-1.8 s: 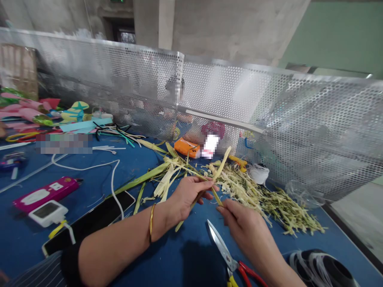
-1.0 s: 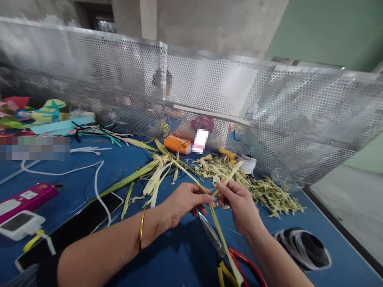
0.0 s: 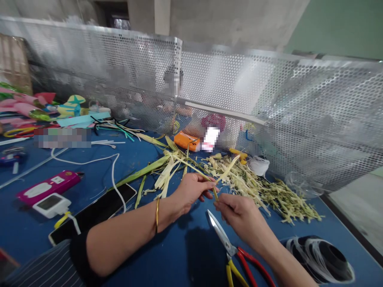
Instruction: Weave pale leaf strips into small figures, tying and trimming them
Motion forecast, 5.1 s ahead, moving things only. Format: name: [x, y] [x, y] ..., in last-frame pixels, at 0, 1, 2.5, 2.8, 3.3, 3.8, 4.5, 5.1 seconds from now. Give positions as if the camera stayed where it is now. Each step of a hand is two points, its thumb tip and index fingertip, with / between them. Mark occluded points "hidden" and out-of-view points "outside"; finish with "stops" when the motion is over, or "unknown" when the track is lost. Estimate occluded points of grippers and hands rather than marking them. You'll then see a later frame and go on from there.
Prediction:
crossed pale leaf strips: [214, 187] [219, 203] [216, 189] [222, 218] [215, 191] [210, 184] [211, 185] [214, 188]
left hand: [216, 182]/[217, 184] [224, 199]/[223, 205] [217, 184]/[218, 187] [227, 216]/[221, 225] [222, 183]/[219, 197] [214, 173]/[218, 182] [215, 175]/[216, 183] [220, 180]/[218, 190]
right hand: [216, 200]/[226, 219] [233, 182]/[240, 197] [224, 198]/[225, 205] [223, 192]/[223, 195] [222, 201]/[217, 202] [218, 204]/[210, 195] [207, 209]/[197, 203] [222, 198]/[216, 198]

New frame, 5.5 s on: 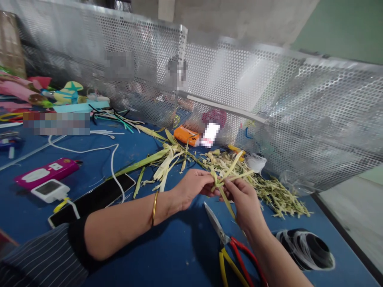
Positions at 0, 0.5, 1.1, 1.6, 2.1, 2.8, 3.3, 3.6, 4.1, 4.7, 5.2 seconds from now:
crossed pale leaf strips: [217, 182] [213, 175] [220, 181] [218, 178] [216, 178] [216, 178] [218, 186] [218, 190] [222, 204] [224, 207] [223, 201]
left hand: [217, 182]/[221, 185] [217, 175]/[213, 178] [219, 186]/[219, 187] [220, 184]/[220, 185] [217, 182]/[212, 176] [216, 185]/[212, 180] [218, 190]/[215, 185] [219, 195]/[219, 192] [219, 209]/[216, 213] [224, 216]/[214, 217] [229, 207]/[222, 212]
right hand: [222, 177]/[223, 185] [222, 181]/[220, 184] [227, 180]/[225, 188] [223, 180]/[225, 187] [243, 199]/[230, 200] [230, 181]/[232, 191] [223, 185]/[226, 193] [223, 183]/[218, 184] [226, 179]/[230, 191] [237, 171]/[236, 177] [224, 179]/[221, 181]

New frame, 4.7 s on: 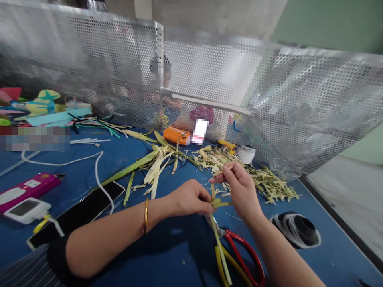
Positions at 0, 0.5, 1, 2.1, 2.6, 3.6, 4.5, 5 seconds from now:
crossed pale leaf strips: [215, 203] [213, 198] [210, 180] [203, 169] [201, 165] [203, 170] [206, 186] [208, 189]
left hand: [215, 212]/[206, 214] [219, 203]/[213, 209] [214, 184]/[209, 189] [206, 170]/[206, 176] [205, 170]/[205, 171] [206, 168]/[204, 174] [216, 181]/[209, 189] [214, 188]/[208, 196]
right hand: [224, 166]/[224, 172] [213, 176]/[210, 178] [218, 169]/[218, 178] [193, 186]/[193, 192] [189, 193]/[190, 207] [211, 181]/[211, 188] [214, 172]/[212, 177] [218, 176]/[223, 189]

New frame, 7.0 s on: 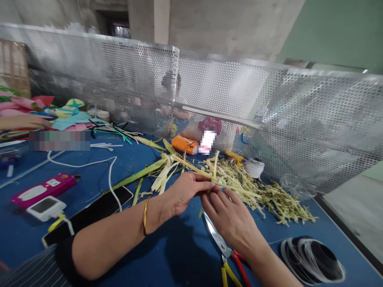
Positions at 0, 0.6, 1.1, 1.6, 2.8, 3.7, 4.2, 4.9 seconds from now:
crossed pale leaf strips: [214, 181] [214, 188] [212, 179] [213, 183] [214, 200] [219, 214] [206, 195] [204, 206]
left hand: [218, 186]/[218, 184] [223, 190]/[219, 186] [213, 179]/[213, 179] [214, 186]/[215, 186] [221, 201]/[218, 203] [222, 218]/[219, 226] [209, 189]/[209, 198] [205, 201]/[208, 206]
right hand: [210, 204]/[202, 196] [204, 217]/[200, 216] [223, 191]/[222, 182] [216, 195]/[217, 206] [224, 184]/[222, 190] [220, 187]/[222, 200] [231, 209]/[229, 204] [233, 226]/[226, 227]

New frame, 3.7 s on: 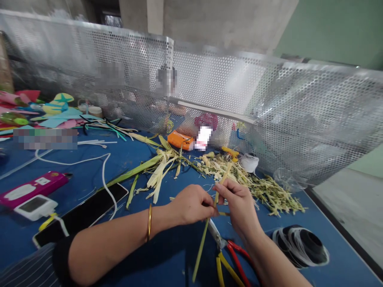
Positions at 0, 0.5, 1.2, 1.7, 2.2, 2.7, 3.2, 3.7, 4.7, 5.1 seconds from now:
crossed pale leaf strips: [214, 208] [201, 190] [199, 201] [200, 206] [201, 208] [198, 203] [200, 208] [200, 206] [204, 206] [196, 207]
left hand: [217, 212]/[214, 220] [204, 183]/[204, 192] [201, 196]/[204, 200] [204, 203]/[204, 206] [205, 210]/[205, 212] [203, 204]/[203, 201] [206, 209]/[204, 203] [206, 207]/[202, 202] [205, 209]/[208, 206] [206, 207]/[211, 201]
right hand: [215, 182]/[217, 194] [226, 203]/[223, 198] [227, 219]/[221, 220] [214, 220]/[213, 218] [217, 221]/[212, 226] [207, 229]/[206, 224] [196, 229]/[197, 242] [198, 228]/[197, 235] [211, 223]/[209, 229] [205, 226]/[207, 240]

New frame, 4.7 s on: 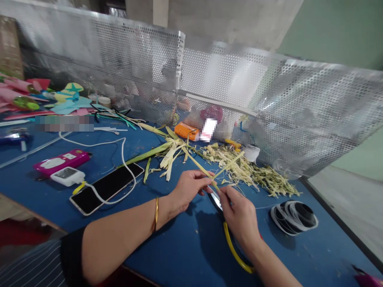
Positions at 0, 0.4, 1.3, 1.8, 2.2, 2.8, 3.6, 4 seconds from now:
crossed pale leaf strips: [212, 180] [206, 181] [209, 183] [212, 192] [216, 208] [206, 187] [207, 188] [213, 192]
left hand: [214, 181]/[216, 180] [215, 180]/[218, 177] [213, 181]/[216, 181] [219, 190]/[221, 194] [224, 212]/[218, 226] [212, 178]/[215, 188] [214, 180]/[216, 186] [222, 184]/[221, 195]
right hand: [220, 192]/[217, 199] [215, 195]/[216, 207] [217, 192]/[216, 200] [230, 183]/[226, 186] [228, 188]/[226, 186] [212, 205]/[207, 207] [204, 212]/[193, 206] [223, 188]/[223, 193]

